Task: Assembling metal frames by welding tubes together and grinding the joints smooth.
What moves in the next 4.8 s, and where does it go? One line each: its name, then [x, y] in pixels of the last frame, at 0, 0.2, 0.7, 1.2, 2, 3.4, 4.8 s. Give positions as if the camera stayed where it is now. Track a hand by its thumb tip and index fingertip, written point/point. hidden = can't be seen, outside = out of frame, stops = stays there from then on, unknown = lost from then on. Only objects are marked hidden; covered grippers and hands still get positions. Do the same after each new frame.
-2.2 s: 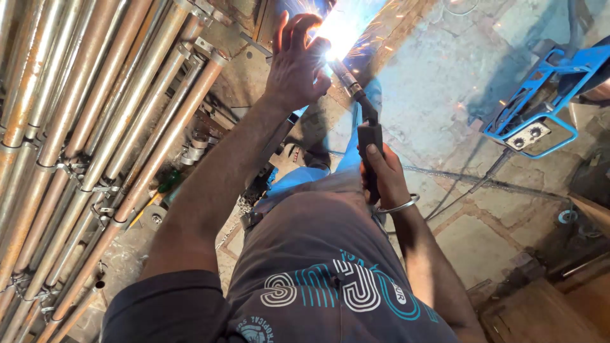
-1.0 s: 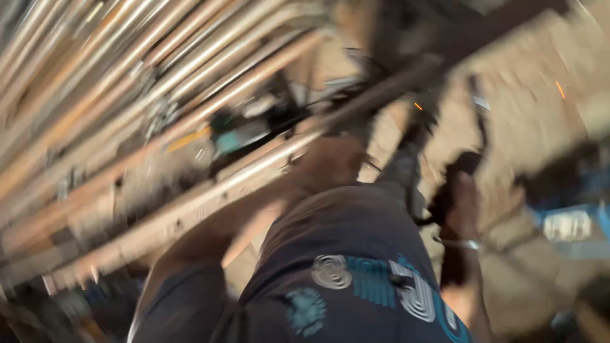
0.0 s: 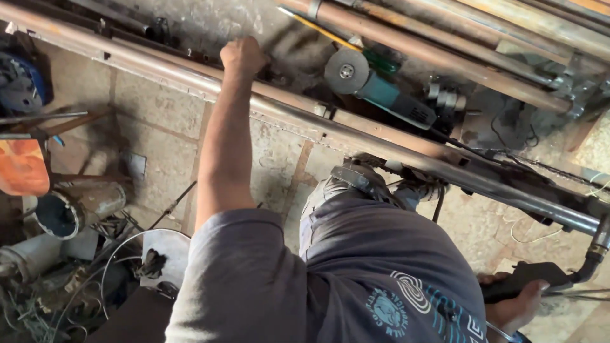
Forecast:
black MIG welding torch: [536, 277] [538, 277] [530, 290] [532, 293] [528, 295] [511, 308] [506, 287]
small metal ring clamp: hidden hidden hidden hidden [415, 69] outside outside
left hand: [261, 56]/[254, 53] [264, 65]/[260, 59] [300, 41]/[294, 38] [440, 106]/[439, 95] [429, 80]/[419, 68] outside outside
right hand: [547, 287]/[521, 274] [546, 287]/[521, 275] [537, 298]/[509, 282] [537, 302]/[510, 291] [524, 301]/[509, 292] [513, 317]/[490, 297] [508, 302]/[483, 286]

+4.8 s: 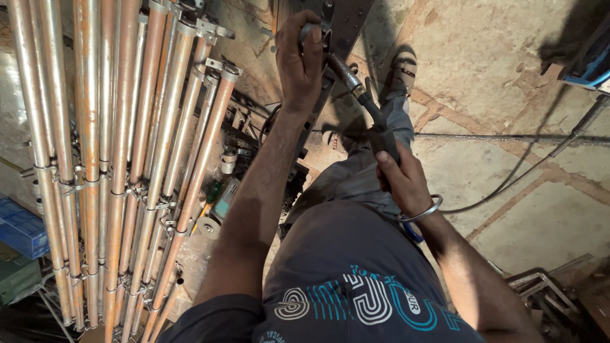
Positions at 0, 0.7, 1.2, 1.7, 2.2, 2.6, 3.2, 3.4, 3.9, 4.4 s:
small metal ring clamp: [315, 34] [315, 37] [312, 42] [309, 46] [305, 46] [304, 46] [307, 57] [308, 53] [296, 44] [301, 51]
left hand: [316, 35]/[318, 21] [314, 36]/[317, 24] [308, 35]/[312, 30] [308, 44]/[310, 33] [303, 47]/[305, 34] [302, 49]/[303, 34] [305, 55]/[309, 42] [304, 55]/[307, 45] [289, 43]/[297, 41] [297, 41]/[296, 43]
right hand: [381, 151]/[377, 154] [377, 154]/[369, 145] [370, 153]/[364, 157] [391, 157]/[382, 166] [378, 162]/[372, 165] [382, 158]/[375, 165] [391, 157]/[385, 161] [389, 157]/[384, 163] [383, 155]/[378, 158] [386, 152]/[383, 155]

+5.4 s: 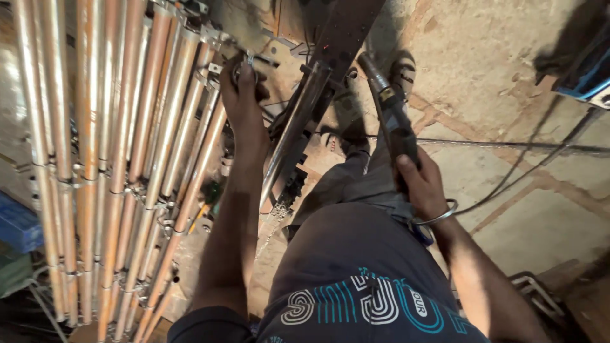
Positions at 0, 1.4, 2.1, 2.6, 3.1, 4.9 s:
black MIG welding torch: [398, 129] [387, 139] [419, 147] [314, 72] [215, 2] [215, 2]
small metal ring clamp: [250, 70] [267, 97] [226, 127] [168, 275] [202, 229] [170, 278]
left hand: [248, 68]/[245, 55] [280, 100]/[271, 88] [250, 122]/[248, 108] [181, 266]/[183, 256] [222, 213]/[214, 211] [282, 223]/[286, 211]
right hand: [402, 156]/[397, 163] [381, 157]/[377, 153] [432, 153]/[422, 137] unknown

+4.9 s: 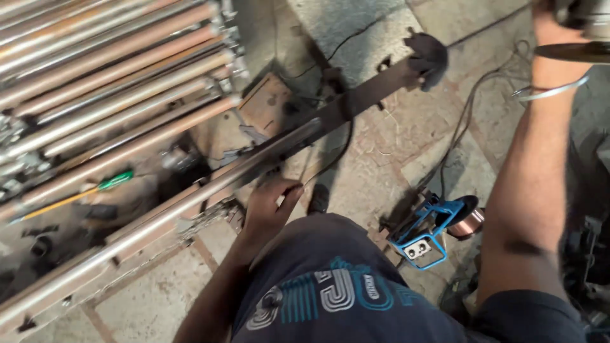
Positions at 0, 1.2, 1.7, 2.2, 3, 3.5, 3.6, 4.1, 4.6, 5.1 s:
teal angle grinder: hidden [486, 93] [352, 101] [335, 111] [323, 106] [333, 114] [330, 113] [323, 109] [332, 121] [323, 110]
long steel tube: [167, 214] [167, 214] [167, 214] [157, 155] [172, 156] [170, 158] [171, 159] [170, 164] [167, 162] [173, 164]
left hand: [300, 189]/[299, 183] [448, 162]/[438, 133] [364, 170]/[340, 145] [192, 138]/[169, 139] [197, 152]/[177, 149] [194, 154]/[178, 150] [195, 153]/[178, 150] [172, 147]/[177, 154] [194, 151]/[179, 151] [192, 145]/[184, 148]

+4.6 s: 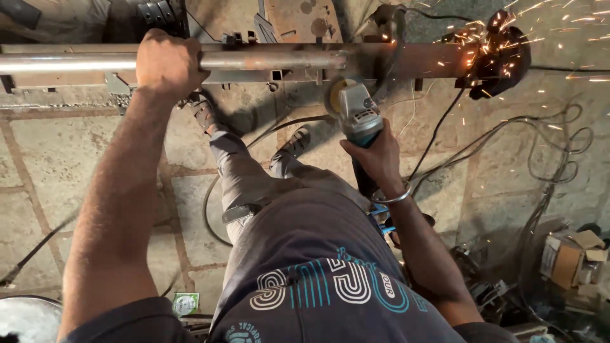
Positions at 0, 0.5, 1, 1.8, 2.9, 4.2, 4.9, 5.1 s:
teal angle grinder: [362, 131] [359, 116] [358, 119] [361, 110] [358, 113] [359, 119] [375, 116] [375, 114]
long steel tube: [172, 62] [178, 66] [180, 66] [179, 56] [180, 62] [183, 67] [149, 56] [151, 55]
left hand: [206, 69]/[189, 59] [207, 61]/[197, 59] [209, 81]/[205, 69] [217, 57]/[205, 52] [214, 81]/[210, 71] [228, 90]/[214, 85] [218, 54]/[205, 45] [223, 56]/[212, 49]
right hand: [343, 144]/[374, 120] [341, 131]/[372, 107] [339, 133]/[370, 106] [341, 124]/[372, 102] [338, 128]/[369, 100] [339, 132]/[369, 104] [369, 119]/[367, 102] [373, 114]/[366, 102]

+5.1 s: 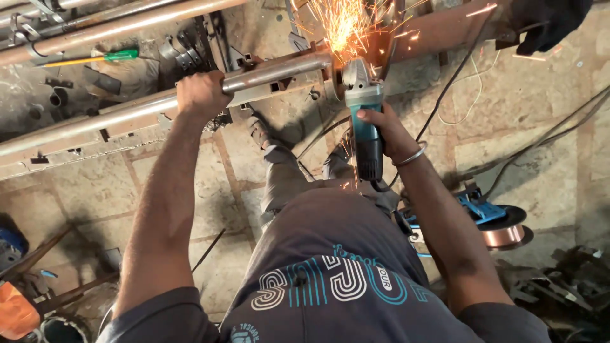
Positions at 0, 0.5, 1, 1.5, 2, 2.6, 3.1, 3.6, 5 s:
teal angle grinder: [364, 114] [402, 104] [432, 93] [415, 39] outside [199, 80] outside hidden [194, 85]
long steel tube: [172, 101] [149, 128] stops
left hand: [227, 90]/[219, 87] [342, 165]/[330, 131] [383, 182]/[398, 132] [393, 124]/[356, 62] [275, 184]/[276, 154] [188, 198]/[191, 192] [199, 171]/[199, 160] [184, 154]/[183, 143] [168, 210]/[168, 205]
right hand: [359, 115]/[356, 105] [411, 88]/[390, 91] [467, 72]/[429, 65] [366, 67]/[408, 15] outside [212, 95]/[203, 67] outside unknown

